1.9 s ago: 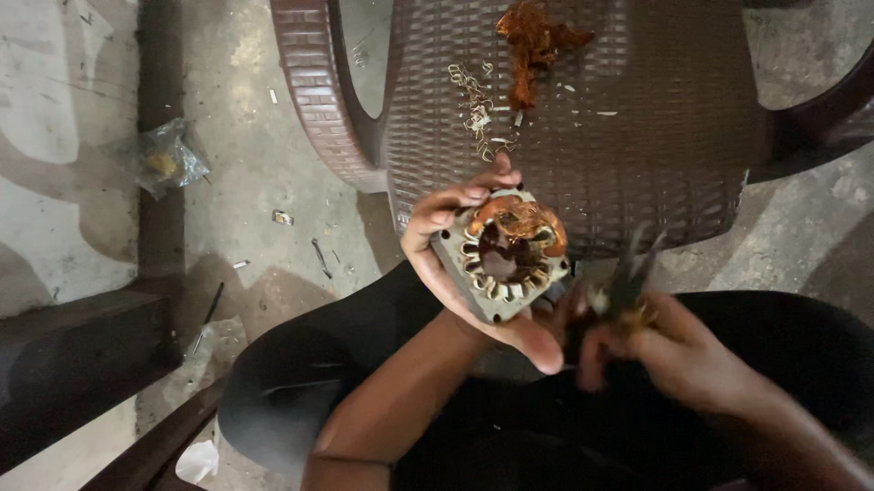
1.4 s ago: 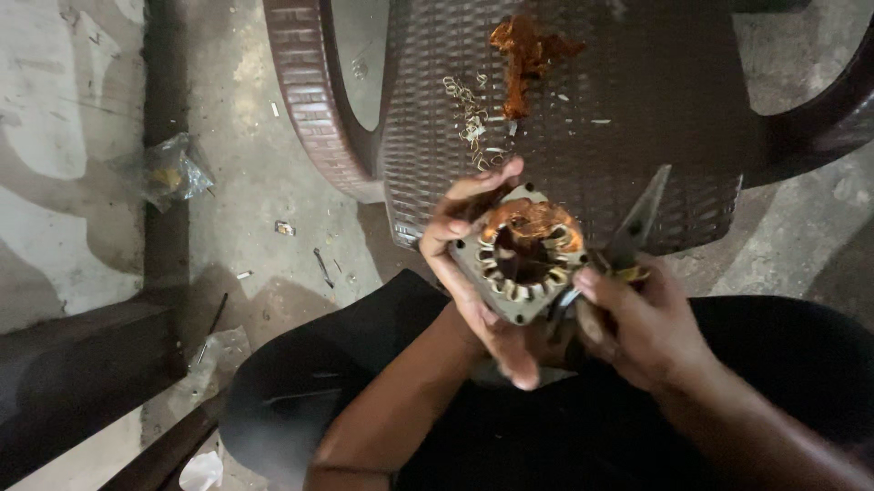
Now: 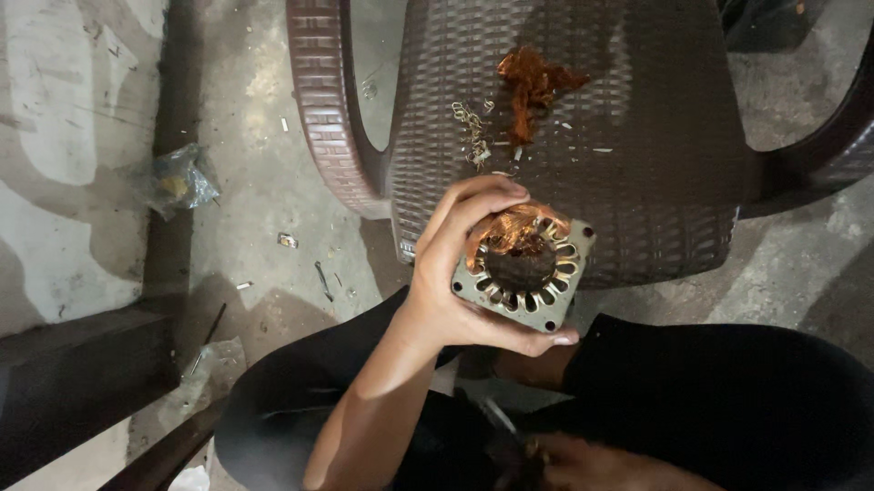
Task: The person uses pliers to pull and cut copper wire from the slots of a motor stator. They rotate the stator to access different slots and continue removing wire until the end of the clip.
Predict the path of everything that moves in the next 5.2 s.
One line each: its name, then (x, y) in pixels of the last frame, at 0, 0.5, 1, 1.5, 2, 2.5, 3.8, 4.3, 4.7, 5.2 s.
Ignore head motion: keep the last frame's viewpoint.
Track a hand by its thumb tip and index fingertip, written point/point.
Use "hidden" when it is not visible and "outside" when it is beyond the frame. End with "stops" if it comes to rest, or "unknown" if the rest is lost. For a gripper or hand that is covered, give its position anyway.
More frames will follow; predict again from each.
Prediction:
square motor stator with copper windings: (523, 265) (554, 285) (564, 286) (568, 268) (566, 295) stops
needle-nose pliers: (515, 445) (581, 378) (568, 300) (561, 284) (568, 299) (568, 301) hidden (575, 299) (570, 309) (571, 306)
left hand: (564, 335)/(516, 197) (581, 359)/(550, 225) (594, 358)/(558, 223) (596, 347)/(530, 197) (599, 361)/(567, 235) (590, 377)/(564, 231) (590, 380)/(575, 240) (592, 371)/(568, 226) (588, 377)/(569, 238) (571, 379)/(567, 236)
right hand: (540, 465)/(513, 437) (581, 371)/(560, 356) (581, 364)/(555, 354) (571, 354)/(548, 343) (561, 385)/(548, 323) (539, 325)/(536, 281) (554, 293)/(551, 259) (572, 354)/(550, 337) (574, 364)/(557, 359) (545, 397)/(525, 334)

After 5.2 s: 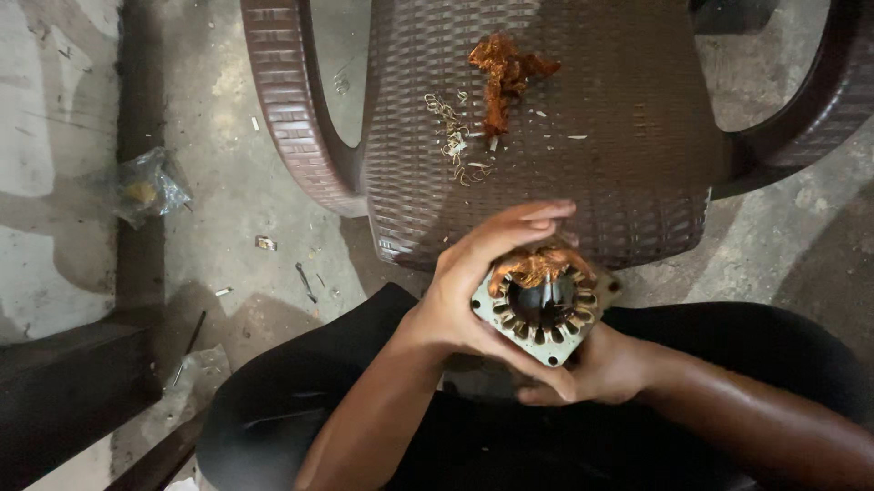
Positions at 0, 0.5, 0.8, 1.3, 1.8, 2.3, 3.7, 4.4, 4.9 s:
square motor stator with copper windings: (545, 297) (548, 325) (546, 327) (541, 303) (534, 302) (543, 304) (510, 266) (516, 268) (537, 270)
needle-nose pliers: (553, 300) hidden hidden hidden (561, 297) (561, 296) (585, 274) (664, 289) (665, 288)
left hand: (557, 379)/(546, 236) (572, 419)/(569, 262) (559, 414)/(559, 266) (571, 392)/(560, 240) (565, 383)/(548, 243) (570, 391)/(557, 239) (560, 339)/(500, 203) (564, 345)/(515, 209) (578, 338)/(540, 211)
right hand: (532, 393)/(509, 331) (530, 279)/(529, 269) (546, 276)/(557, 255) (534, 290)/(532, 253) (559, 359)/(528, 328) (519, 327)/(513, 286) (550, 293)/(534, 267) (683, 336)/(677, 294) (707, 353)/(714, 304)

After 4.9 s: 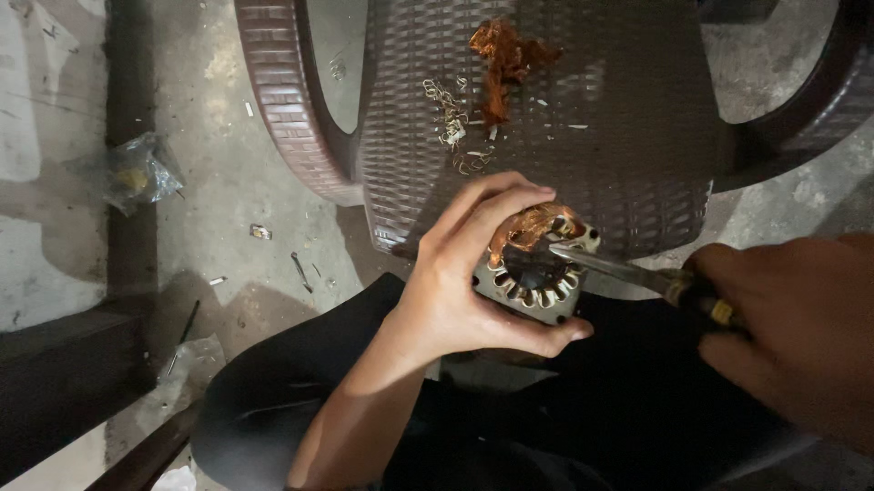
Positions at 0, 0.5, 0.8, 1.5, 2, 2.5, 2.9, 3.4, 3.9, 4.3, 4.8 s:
square motor stator with copper windings: (537, 263) (545, 252) (547, 249) (552, 263) (554, 281) (562, 294) (566, 296) (573, 288) (568, 277) (564, 275) (561, 284)
needle-nose pliers: (665, 284) (644, 267) (632, 261) (626, 282) (625, 285) (625, 303) (619, 301) (645, 290) (653, 293) (651, 289) (650, 305)
left hand: (576, 332)/(541, 202) (592, 314)/(544, 194) (593, 304)/(546, 192) (589, 322)/(557, 196) (585, 353)/(571, 217) (586, 366)/(582, 238) (584, 368)/(584, 243) (602, 363)/(590, 230) (607, 338)/(578, 212) (599, 351)/(569, 209) (595, 355)/(572, 223)
right hand: (706, 349)/(714, 300) (681, 339)/(729, 315) (675, 341)/(684, 309) (648, 334)/(679, 315) (677, 359)/(716, 299) (677, 315)/(711, 305) (671, 314)/(713, 311) (700, 338)/(702, 244) (695, 353)/(665, 305) (673, 347)/(669, 327) (639, 359)/(652, 350)

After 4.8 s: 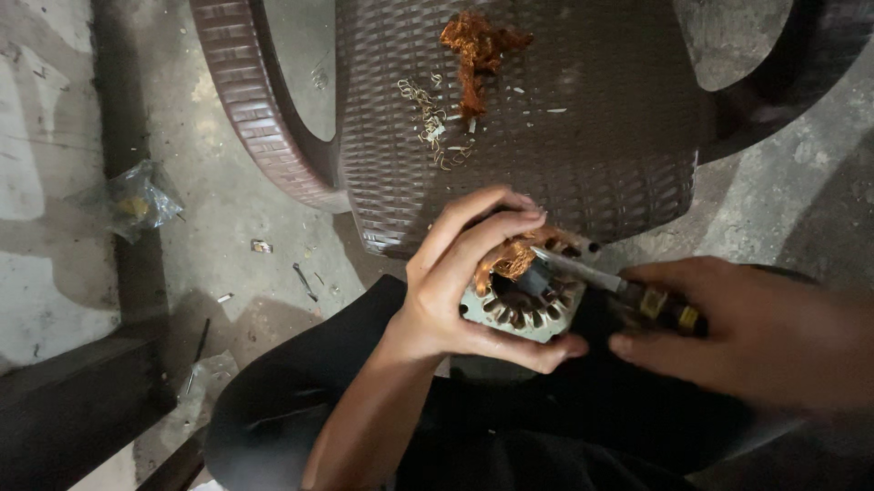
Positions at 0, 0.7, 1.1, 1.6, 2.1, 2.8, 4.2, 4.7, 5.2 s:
square motor stator with copper windings: (527, 282) (523, 287) (524, 286) (536, 284) (496, 258) (513, 284) (541, 286) (537, 284) (538, 278)
needle-nose pliers: (632, 292) (627, 281) (617, 278) (611, 278) (677, 289) (546, 279) (554, 279) (555, 279) (556, 272)
left hand: (570, 351)/(529, 221) (562, 354)/(534, 221) (564, 353)/(536, 221) (569, 354)/(550, 228) (533, 323)/(498, 199) (549, 359)/(518, 222) (567, 362)/(547, 229) (564, 356)/(546, 234) (561, 348)/(547, 230)
right hand: (624, 348)/(640, 337) (657, 318)/(687, 276) (668, 296)/(696, 279) (665, 283)/(692, 276) (692, 334)/(660, 297) (535, 317)/(520, 287) (511, 322)/(505, 274) (512, 306)/(510, 270) (512, 292)/(515, 257)

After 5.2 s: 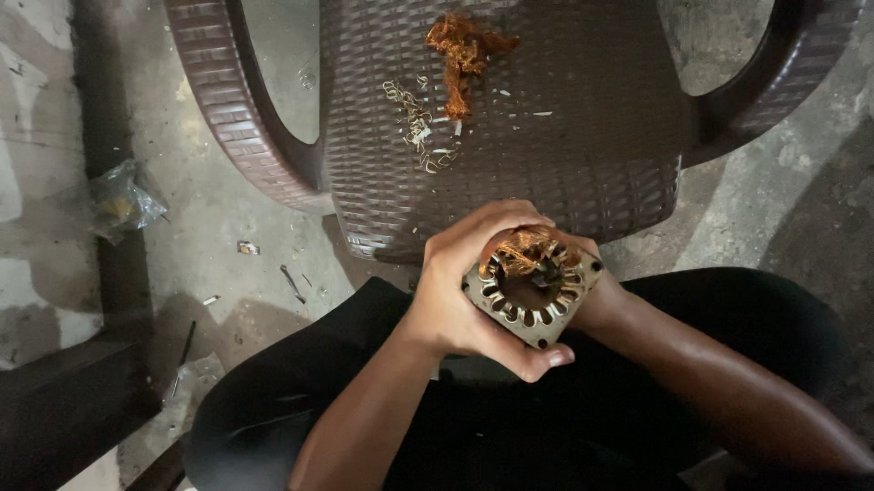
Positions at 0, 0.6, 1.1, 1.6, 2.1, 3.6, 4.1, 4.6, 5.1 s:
square motor stator with copper windings: (531, 280) (533, 276) (534, 273) (533, 296) (519, 289) (504, 271) (498, 267) (509, 271) (512, 285)
needle-nose pliers: (549, 274) (549, 279) (539, 274) (547, 286) hidden (528, 272) (523, 265) (526, 260) (530, 276)
left hand: (553, 348)/(540, 232) (564, 349)/(534, 213) (568, 350)/(532, 209) (561, 372)/(539, 241) (543, 365)/(532, 239) (550, 344)/(497, 208) (547, 339)/(493, 201) (546, 341)/(504, 215) (547, 363)/(511, 218)
right hand: (505, 294)/(508, 259) (530, 329)/(513, 300) (527, 344)/(512, 315) (508, 316)/(504, 286) (515, 297)/(514, 266) (524, 307)/(504, 277) (524, 311)/(509, 285) (531, 325)/(513, 277) (510, 334)/(500, 293)

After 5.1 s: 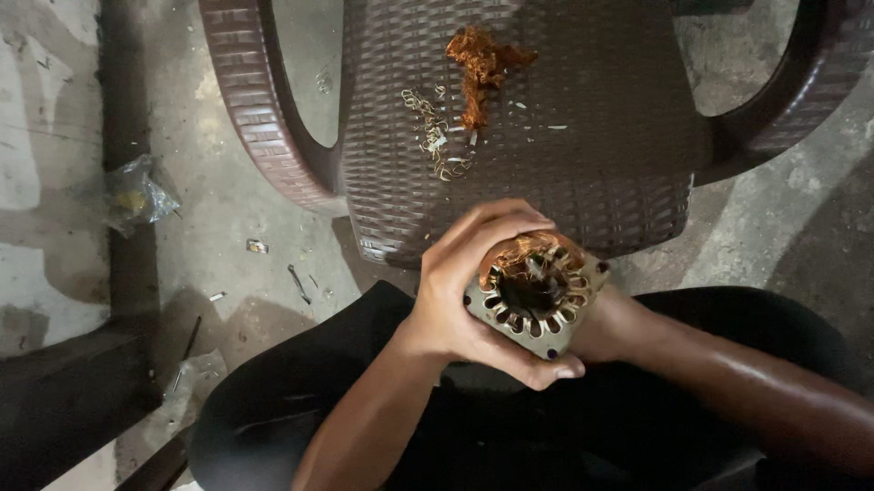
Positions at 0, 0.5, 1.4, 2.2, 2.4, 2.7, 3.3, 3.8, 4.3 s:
square motor stator with copper windings: (535, 288) (533, 290) (514, 271) (484, 257) (498, 260) (495, 270) (510, 268) (482, 262) (470, 249)
needle-nose pliers: (544, 282) (548, 285) (654, 267) (595, 331) (578, 321) (564, 313) (565, 290) (550, 295) (550, 268)
left hand: (567, 365)/(539, 222) (573, 371)/(533, 226) (524, 354)/(490, 207) (434, 282)/(496, 187) (498, 308)/(513, 202) (495, 321)/(506, 208) (526, 334)/(507, 198) (447, 291)/(475, 200) (436, 256)/(472, 196)
right hand: (522, 339)/(513, 297) (531, 319)/(515, 297) (690, 309)/(689, 264) (603, 366)/(610, 357) (560, 355)/(576, 352) (538, 339)/(550, 317) (557, 319)/(555, 313) (534, 343)/(546, 306) (542, 305)/(578, 269)

